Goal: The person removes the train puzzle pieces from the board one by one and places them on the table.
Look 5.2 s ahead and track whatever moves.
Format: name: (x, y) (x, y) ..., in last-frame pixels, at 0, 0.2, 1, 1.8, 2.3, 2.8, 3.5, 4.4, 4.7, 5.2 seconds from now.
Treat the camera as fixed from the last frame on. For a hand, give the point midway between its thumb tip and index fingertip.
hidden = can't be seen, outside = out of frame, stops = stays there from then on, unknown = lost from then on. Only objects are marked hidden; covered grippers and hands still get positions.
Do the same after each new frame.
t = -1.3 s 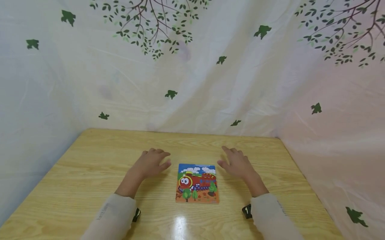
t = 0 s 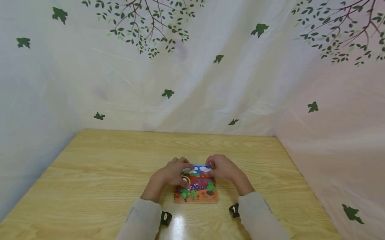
puzzle piece with cloud and red patch: (206, 171) (206, 171) (206, 171) (206, 170) (206, 170) (206, 170) (205, 169) (210, 159) (222, 148) (241, 144)
right hand: (207, 170) (206, 171) (208, 171) (208, 171) (208, 171) (208, 171) (207, 169) (213, 154) (224, 145) (243, 139)

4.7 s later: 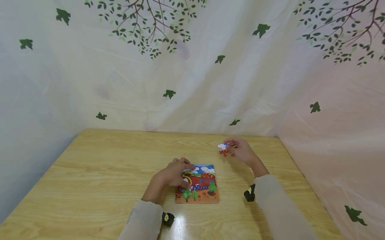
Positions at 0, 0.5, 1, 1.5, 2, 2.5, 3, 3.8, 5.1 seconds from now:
puzzle piece with cloud and red patch: (224, 149) (242, 145) (249, 149) stops
right hand: (225, 145) (245, 140) (252, 145) (252, 146) (252, 145) (234, 139) (219, 145) (204, 161) (197, 172)

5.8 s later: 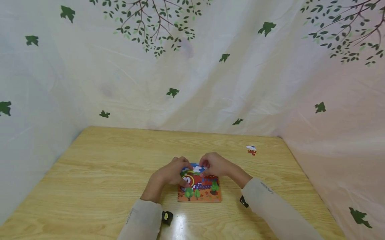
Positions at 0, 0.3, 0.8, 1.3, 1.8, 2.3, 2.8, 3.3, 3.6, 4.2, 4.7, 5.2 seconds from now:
puzzle piece with cloud and blue tab: (198, 169) (198, 169) (197, 168) (197, 168) (196, 167) (197, 167) (197, 166) (201, 163) (206, 159) (227, 150) (237, 147) (238, 148)
right hand: (200, 171) (201, 171) (201, 170) (200, 169) (200, 165) (201, 164) (199, 163) (204, 160) (209, 156) (230, 146) (240, 143) (241, 144)

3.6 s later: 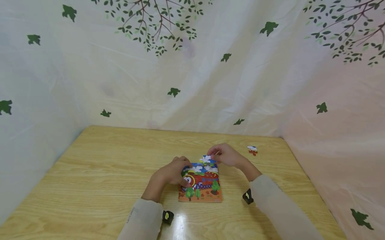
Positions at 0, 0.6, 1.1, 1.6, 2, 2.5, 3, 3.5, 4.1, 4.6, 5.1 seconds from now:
puzzle piece with cloud and blue tab: (207, 159) (229, 150) (238, 147) stops
left hand: (192, 176) (192, 176) (192, 176) (193, 176) (192, 175) (192, 175) (192, 175) (188, 172) stops
right hand: (210, 156) (231, 146) (241, 143) (242, 144) (241, 142) (228, 142) (207, 154) (198, 161) (190, 166) stops

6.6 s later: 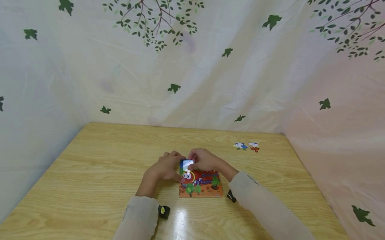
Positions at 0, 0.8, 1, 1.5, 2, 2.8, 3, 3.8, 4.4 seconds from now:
corner puzzle piece with sky and green hill: (188, 165) (188, 165) (188, 165) (188, 164) (191, 163) (206, 153) (216, 146) (229, 145) (229, 146)
right hand: (189, 164) (191, 162) (191, 163) (192, 162) (194, 160) (209, 147) (218, 142) (232, 140) (234, 141)

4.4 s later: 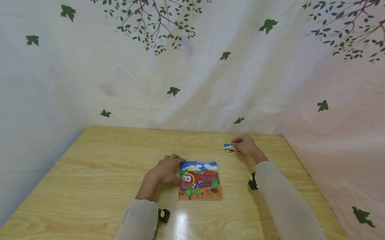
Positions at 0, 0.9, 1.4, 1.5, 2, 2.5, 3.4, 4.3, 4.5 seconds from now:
train picture puzzle board: (200, 181) (200, 181) (200, 181) (200, 181) (200, 180) (200, 177) (198, 167) stops
left hand: (186, 172) (186, 172) (192, 170) (195, 172) (199, 183) (196, 180) (197, 172) stops
right hand: (233, 143) (212, 158) (208, 173) (208, 175) (208, 175) (208, 169) (205, 163) stops

